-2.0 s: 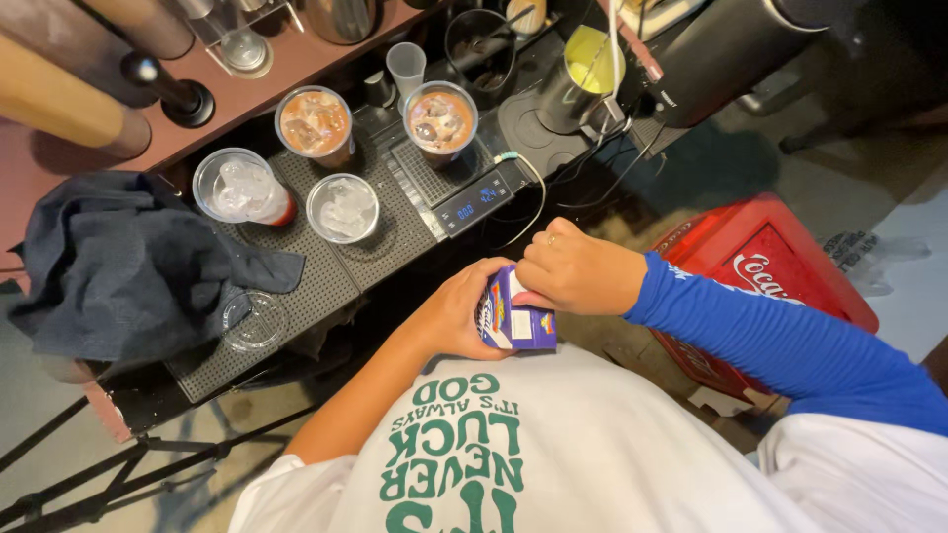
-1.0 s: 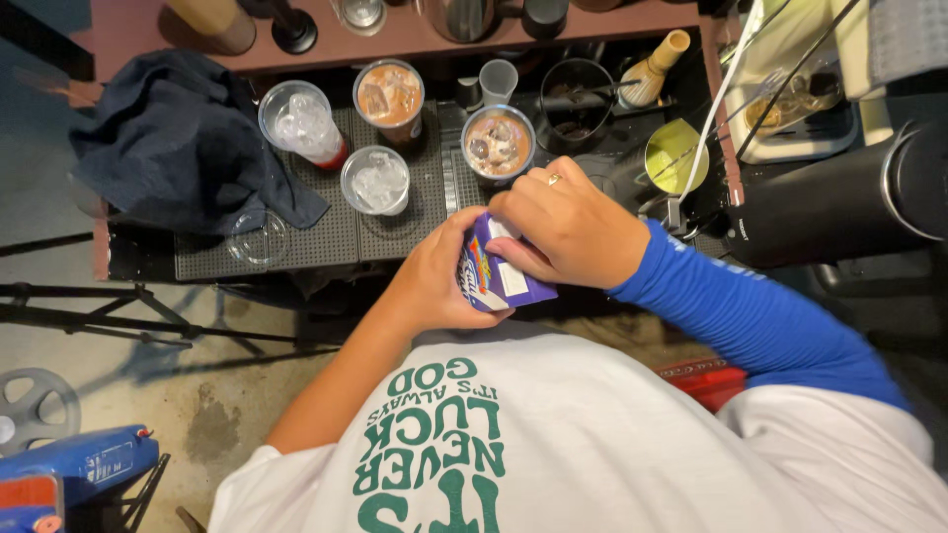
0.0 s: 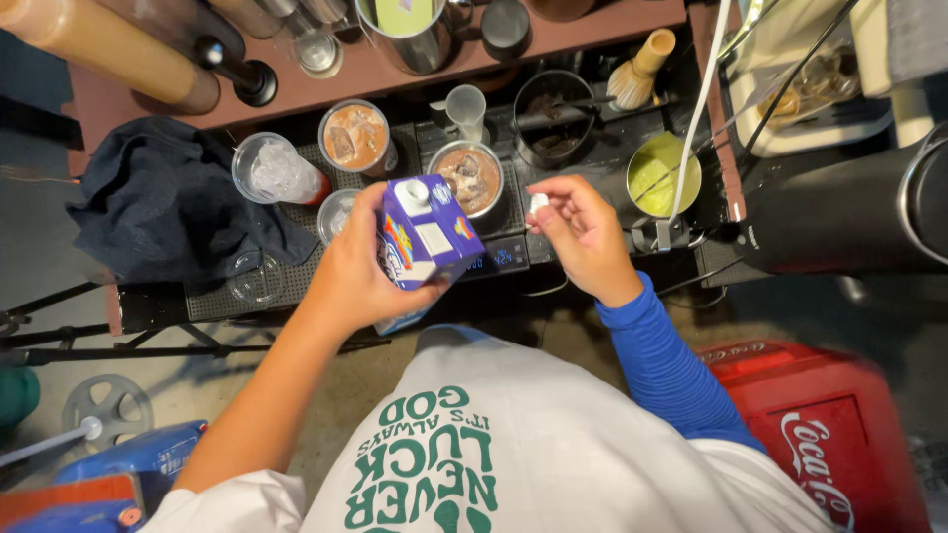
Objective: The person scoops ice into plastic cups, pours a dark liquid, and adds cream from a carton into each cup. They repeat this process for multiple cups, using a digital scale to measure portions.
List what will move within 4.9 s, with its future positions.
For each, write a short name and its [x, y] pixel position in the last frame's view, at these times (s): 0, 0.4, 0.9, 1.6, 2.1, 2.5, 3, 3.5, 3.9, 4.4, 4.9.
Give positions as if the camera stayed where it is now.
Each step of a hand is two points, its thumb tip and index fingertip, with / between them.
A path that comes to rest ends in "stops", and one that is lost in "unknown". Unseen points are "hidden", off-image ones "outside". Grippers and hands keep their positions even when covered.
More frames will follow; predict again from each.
purple cream carton: [422, 240] [418, 240] [412, 243] [402, 234] [389, 239] [389, 253] [411, 242] [395, 245] [420, 238] [454, 286] [464, 343]
small white screw cap: [539, 204] [549, 241] [554, 240] [556, 236] [550, 234] [541, 234] [555, 236] [552, 237] [549, 239] [560, 237] hidden
left hand: [441, 285]/[388, 184] [435, 278]/[399, 174] [428, 275]/[394, 171] [422, 265]/[383, 156] [410, 270]/[370, 169] [408, 284]/[378, 182] [427, 277]/[404, 173] [409, 275]/[374, 176] [433, 285]/[396, 173] [463, 339]/[426, 232] [465, 378]/[461, 286]
right hand: [535, 212]/[531, 190] [550, 243]/[543, 234] [555, 242]/[548, 233] [557, 241]/[551, 229] [549, 240]/[544, 229] [541, 241]/[536, 229] [554, 242]/[548, 231] [552, 242]/[548, 231] [549, 245]/[545, 234] [555, 254]/[553, 223] [477, 341]/[446, 312]

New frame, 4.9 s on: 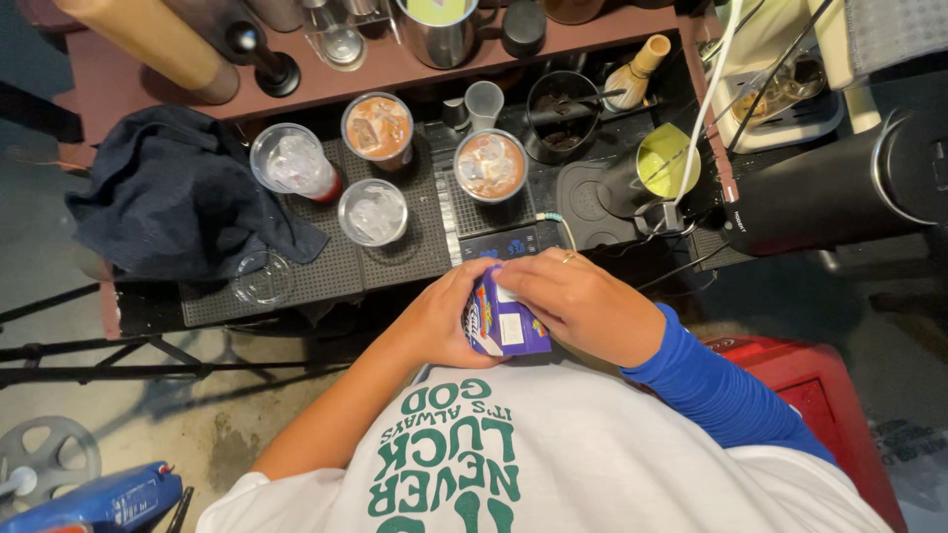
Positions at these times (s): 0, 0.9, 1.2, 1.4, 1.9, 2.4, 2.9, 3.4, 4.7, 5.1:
purple cream carton: [507, 315] [270, 386] [242, 406] [228, 397] [171, 325] [254, 263] [238, 255] stops
small white screw cap: hidden hidden hidden [207, 389] [145, 319] [225, 258] [181, 258] stops
clear plastic lid: [261, 277] [261, 277] [261, 277] [260, 276] [326, 297] [455, 329] [480, 308] [520, 240] [487, 170] [489, 166]
left hand: [501, 356]/[497, 263] [331, 402]/[272, 334] [304, 413]/[237, 366] [273, 415]/[192, 378] [242, 339]/[128, 312] [305, 279]/[210, 254] [270, 313]/[111, 307] [504, 238]/[500, 248] [470, 167]/[472, 167] [471, 237]/[449, 221]
right hand: [526, 307]/[499, 278] [248, 377]/[233, 355] [199, 393]/[237, 362] [229, 319]/[240, 308] [334, 322]/[332, 316] [474, 343]/[468, 328] [497, 283]/[478, 270] [513, 272]/[523, 195] [474, 195]/[465, 136] [480, 202]/[469, 130]

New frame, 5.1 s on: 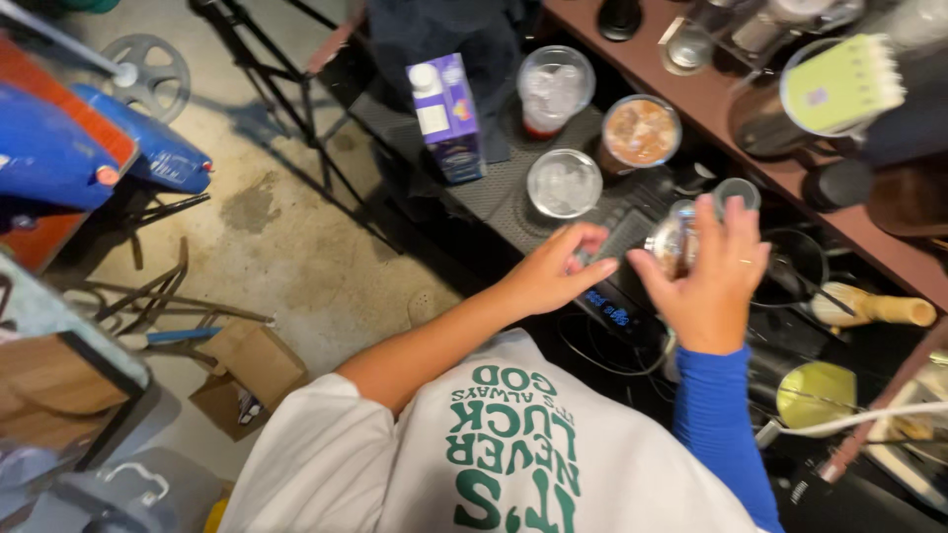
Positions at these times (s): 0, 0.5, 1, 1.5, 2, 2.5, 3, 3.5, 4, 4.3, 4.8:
clear plastic lid: [677, 240] hidden hidden hidden hidden hidden [698, 225] stops
clear plastic lid: hidden hidden [34, 365] [68, 353] [44, 357] [9, 280] [423, 262] [607, 282] [574, 197] [609, 154] [657, 96]
clear plastic lid: hidden hidden hidden hidden hidden hidden hidden [549, 309] [496, 236] [515, 218] [541, 96]
left hand: [603, 271]/[598, 241] [224, 238]/[263, 194] [18, 487]/[41, 443] [45, 478]/[69, 440] [19, 469]/[37, 448] [29, 294]/[43, 290] [397, 200]/[460, 206] [563, 277]/[579, 263] [543, 182]/[548, 202] [569, 173]/[577, 180] [618, 80]/[618, 80]
right hand: [644, 258]/[708, 205] [168, 352]/[102, 303] [43, 363]/[26, 353] [85, 363]/[60, 344] [29, 359]/[11, 356] [4, 318]/outside [389, 305]/[407, 213] [566, 292]/[637, 238] [531, 217]/[565, 131] [568, 171]/[622, 99] [622, 98]/[691, 99]

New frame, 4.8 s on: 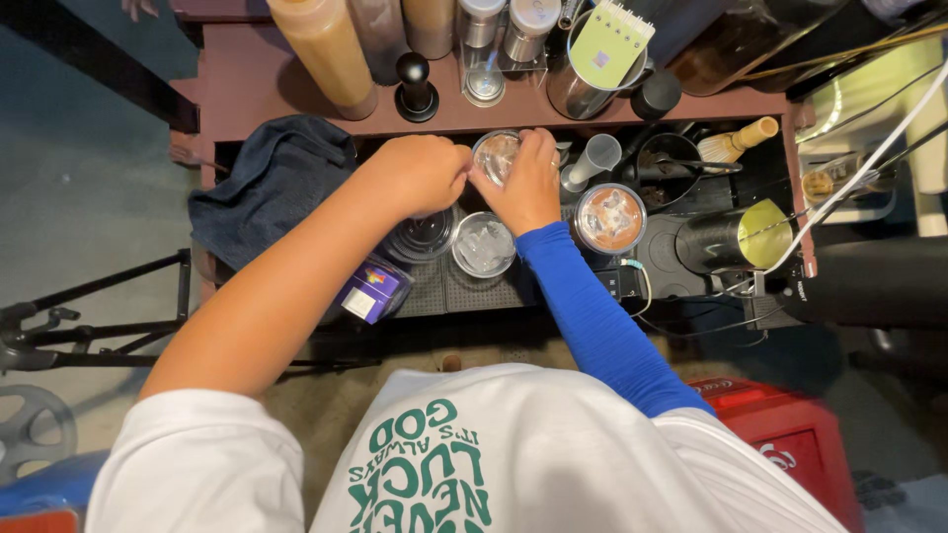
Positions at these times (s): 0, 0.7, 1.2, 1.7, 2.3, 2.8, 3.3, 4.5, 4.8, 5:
clear plastic lid: [609, 218] [609, 218] [609, 218] [609, 218] [609, 218] [601, 223] [587, 247] [474, 250] stops
clear plastic lid: [419, 231] [414, 229] [424, 221] [423, 225] [413, 201] [363, 393] [483, 331] [516, 429] [591, 299] [586, 287]
plastic cup of iced coffee: [606, 221] [606, 221] [606, 221] [606, 221] [606, 221] [594, 227] [580, 253] [473, 254] stops
plastic cup of ice: [483, 246] [483, 246] [483, 246] [483, 246] [483, 246] [483, 246] [483, 246] [531, 328] [605, 233] [597, 223]
left hand: [466, 176]/[464, 173] [447, 189]/[471, 171] [462, 187]/[478, 162] [466, 187]/[482, 164] [454, 151]/[471, 144] [402, 321]/[405, 320] [494, 284]/[430, 240] [544, 374]/[511, 280] [619, 267]/[591, 206] [610, 253]/[580, 200]
right hand: [472, 173]/[522, 137] [473, 184]/[518, 132] [470, 189]/[520, 133] [473, 190]/[519, 136] [471, 183]/[528, 123] [588, 263]/[591, 185] [592, 291]/[570, 218] [546, 291]/[560, 212] [776, 296]/[783, 294] [773, 292]/[774, 291]

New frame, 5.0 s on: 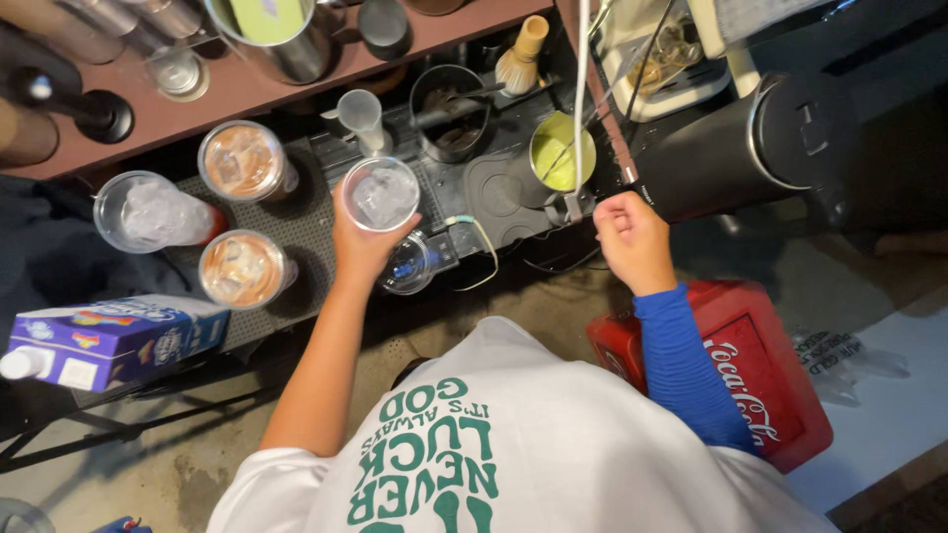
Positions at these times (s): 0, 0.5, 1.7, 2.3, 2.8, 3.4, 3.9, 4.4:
clear plastic lid: [406, 264] [437, 337] [381, 338] [240, 427] [378, 301] [256, 330] [53, 441] outside
plastic cup of ice: [381, 195] [383, 194] [383, 194] [383, 194] [383, 194] [210, 218] outside outside
cup of ice with red syrup: [153, 213] [153, 213] [153, 213] [133, 207] [278, 117] [377, 186] [360, 211] [360, 211]
thick white cable: [581, 96] [635, 30] [623, 35] [583, 97] stops
left hand: [420, 220]/[366, 172] [434, 288]/[417, 282] [368, 279]/[360, 280] [230, 369]/[230, 369] [405, 254]/[333, 170] [269, 248]/[138, 194] [68, 348]/outside [20, 350]/outside
right hand: [597, 212]/[600, 210] [638, 151]/[642, 160] [668, 71]/[690, 28] [140, 249]/[115, 166] [282, 171]/[236, 36] [393, 224]/[356, 145] [181, 305]/[40, 191] [83, 280]/outside

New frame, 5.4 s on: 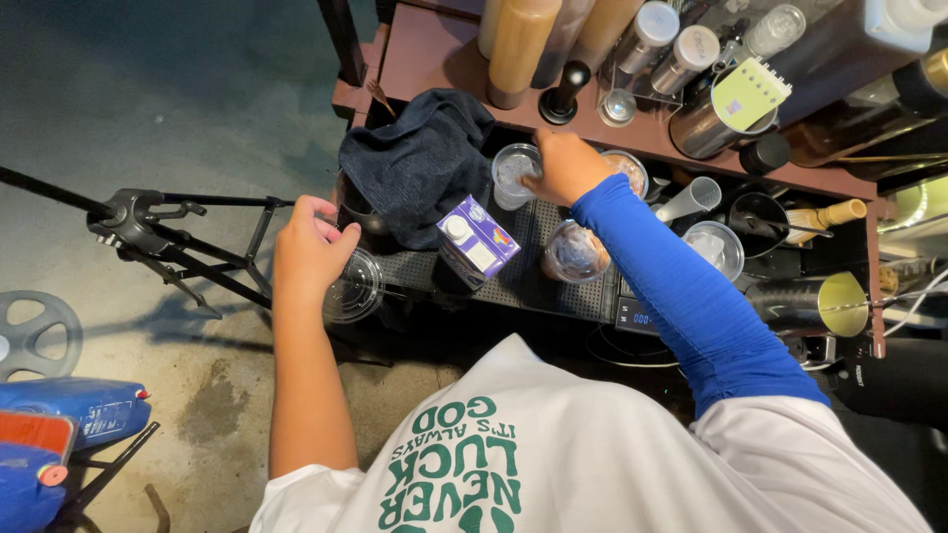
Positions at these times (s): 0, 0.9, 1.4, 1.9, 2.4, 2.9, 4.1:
purple cream carton: [476, 243] [476, 243] [468, 244] [508, 374] [621, 408] [662, 391] [780, 328]
clear plastic lid: [348, 286] [440, 323] [466, 314] [522, 379] [578, 446] [619, 431] [735, 398]
left hand: [353, 223]/[329, 211] [476, 298]/[418, 217] [496, 279]/[441, 221] [515, 405]/[498, 330] [616, 440]/[614, 356] [655, 424]/[652, 345] [799, 385]/[752, 290]
right hand: [524, 182]/[541, 146] [610, 212]/[601, 176] [497, 260]/[512, 228] [496, 356]/[522, 344] [651, 412]/[641, 378] [665, 385]/[683, 355] [730, 346]/[799, 334]

